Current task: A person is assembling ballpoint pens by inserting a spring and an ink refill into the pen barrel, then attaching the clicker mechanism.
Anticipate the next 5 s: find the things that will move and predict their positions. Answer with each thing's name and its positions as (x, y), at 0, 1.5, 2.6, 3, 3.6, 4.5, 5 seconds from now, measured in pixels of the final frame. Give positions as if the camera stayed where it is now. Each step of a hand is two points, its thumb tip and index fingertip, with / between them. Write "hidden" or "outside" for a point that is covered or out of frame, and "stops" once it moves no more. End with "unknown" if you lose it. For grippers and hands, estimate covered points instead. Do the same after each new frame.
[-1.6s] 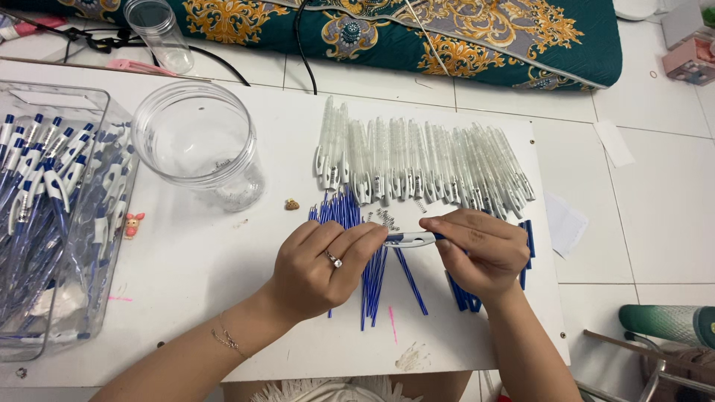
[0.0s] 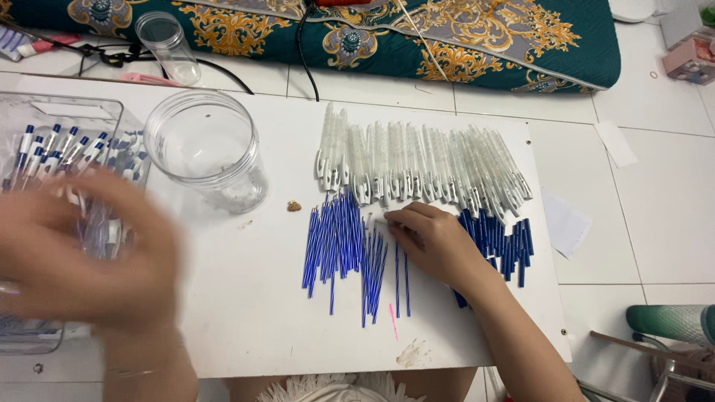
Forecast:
blue ink refill: hidden (366, 242) (343, 219) (363, 228) (367, 236) hidden hidden
clear pen barrel with white clip: hidden hidden hidden (419, 196) (407, 211) (369, 227) (360, 212)
small metal spring: hidden (386, 227) (384, 217) (383, 213) hidden hidden hidden
left hand: (156, 193)/(144, 231) (368, 245)/(368, 245) (348, 217)/(346, 218) (368, 232)/(364, 231) (372, 240)/(371, 240) (371, 234)/(381, 228) (354, 215)/(365, 209)
right hand: (394, 229)/(386, 218) (397, 219)/(393, 209) (385, 189)/(374, 175) (412, 189)/(412, 188) (391, 216)/(382, 222) (440, 196)/(439, 194) (451, 234)/(456, 229)

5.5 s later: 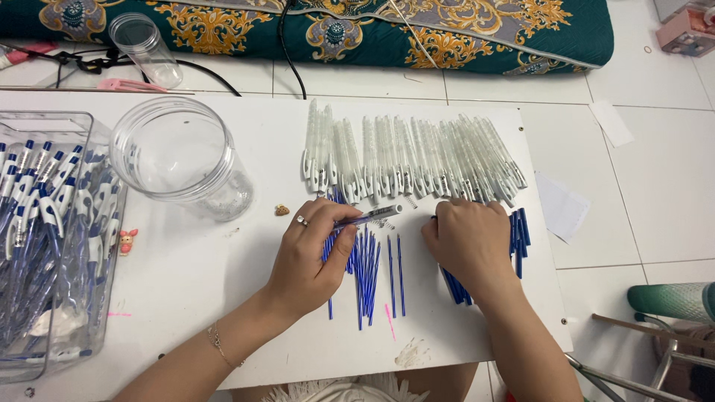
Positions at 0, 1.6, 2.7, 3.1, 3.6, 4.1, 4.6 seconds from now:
clear pen barrel with white clip: (355, 220) (352, 229) hidden hidden (47, 248) stops
left hand: (350, 224)/(360, 216) (345, 222)/(348, 232) (33, 259)/(6, 236) (56, 242)/(49, 241) (312, 243)/(311, 240) (326, 234)/(317, 235) (358, 252)/(353, 248)
right hand: (437, 227)/(443, 226) (430, 237)/(425, 230) (383, 225)/(385, 216) (386, 224)/(388, 223) (393, 219)/(389, 214) (386, 214)/(383, 205) (386, 215)/(381, 208)

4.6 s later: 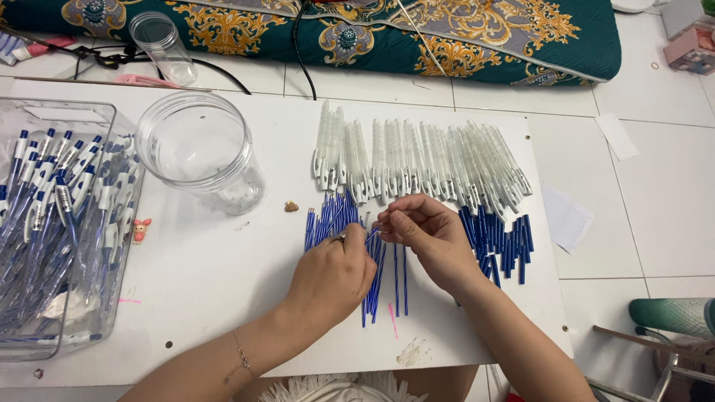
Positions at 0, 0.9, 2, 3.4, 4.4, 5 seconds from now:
blue ink refill: (364, 241) (365, 238) (365, 236) (402, 288) hidden hidden
clear pen barrel with white clip: hidden (406, 159) (434, 170) (385, 244) (359, 237) (358, 231)
dark blue pen clicker: hidden hidden hidden hidden (439, 227) (453, 226)
left hand: (364, 249)/(358, 246) (365, 243)/(359, 243) (363, 242)/(360, 241) (379, 252)/(392, 232) (368, 235)/(361, 226) (368, 233)/(363, 224)
right hand: (393, 214)/(388, 206) (397, 202)/(400, 187) (408, 211)/(410, 206) (398, 257)/(385, 227) (447, 241)/(452, 236) (438, 220)/(445, 219)

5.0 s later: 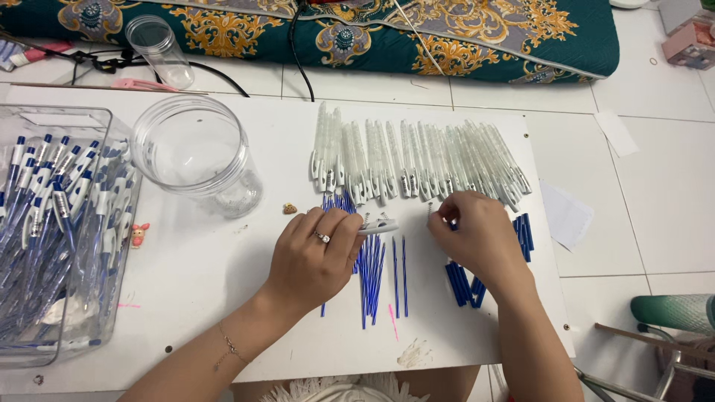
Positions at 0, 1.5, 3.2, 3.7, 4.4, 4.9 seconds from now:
clear pen barrel with white clip: (355, 230) (361, 234) (301, 277) (211, 262) (74, 238) (74, 238)
dark blue pen clicker: (451, 223) (429, 222) hidden hidden hidden hidden
left hand: (365, 232)/(360, 223) (363, 231)/(369, 221) (299, 273)/(305, 265) (45, 213)/(38, 220) (329, 234)/(332, 224) (357, 230)/(356, 231)
right hand: (436, 218)/(443, 217) (448, 221)/(450, 210) (408, 218)/(407, 204) (386, 223)/(386, 218) (395, 217)/(392, 213) (393, 211)/(387, 203)

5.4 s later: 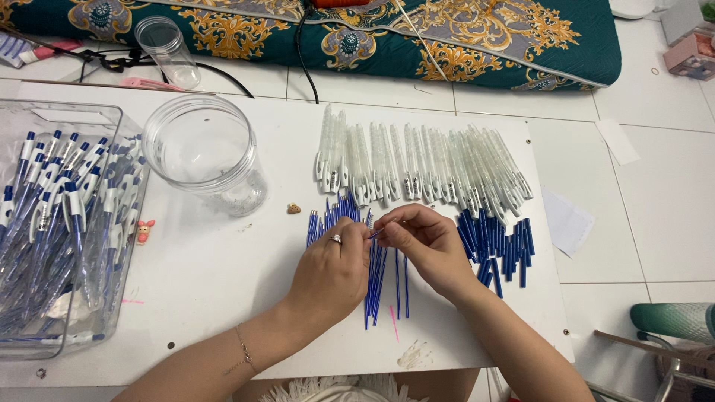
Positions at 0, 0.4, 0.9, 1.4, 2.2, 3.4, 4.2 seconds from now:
blue ink refill: (366, 237) (372, 239) (374, 241) (373, 241) (370, 236) (355, 252) hidden
clear pen barrel with white clip: hidden hidden (411, 164) (430, 201) (423, 228) (410, 230) (381, 237)
left hand: (367, 238)/(367, 236) (374, 248)/(369, 238) (376, 247)/(369, 248) (374, 248)/(367, 248) (368, 244)/(368, 241) (271, 227)/(277, 187) (382, 247)/(394, 233)
right hand: (385, 227)/(379, 223) (400, 216)/(395, 196) (411, 195)/(416, 190) (424, 192)/(425, 191) (393, 229)/(389, 227) (387, 240)/(387, 233) (438, 214)/(428, 206)

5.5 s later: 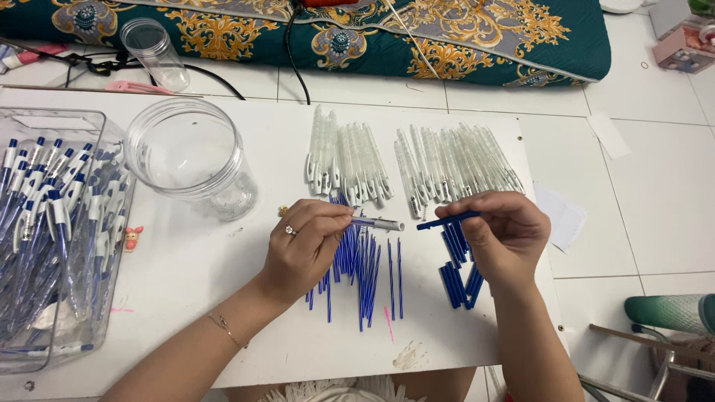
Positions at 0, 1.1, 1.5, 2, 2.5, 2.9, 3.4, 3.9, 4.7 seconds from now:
dark blue pen clicker: (447, 220) (411, 219) (408, 224) (406, 225) hidden hidden hidden hidden hidden
left hand: (348, 218)/(351, 224) (340, 218)/(351, 220) (345, 220)/(354, 223) (345, 220)/(350, 222) (41, 243)/(11, 216) (57, 252)/(34, 230) (325, 222)/(323, 224) (318, 232)/(310, 226) (350, 229)/(352, 226)
right hand: (463, 218)/(470, 206) (419, 219)/(422, 211) (405, 225)/(405, 212) (405, 231)/(401, 213) (379, 232)/(376, 222) (375, 232)/(378, 229) (387, 231)/(384, 224) (391, 226)/(385, 217) (393, 224)/(388, 215)

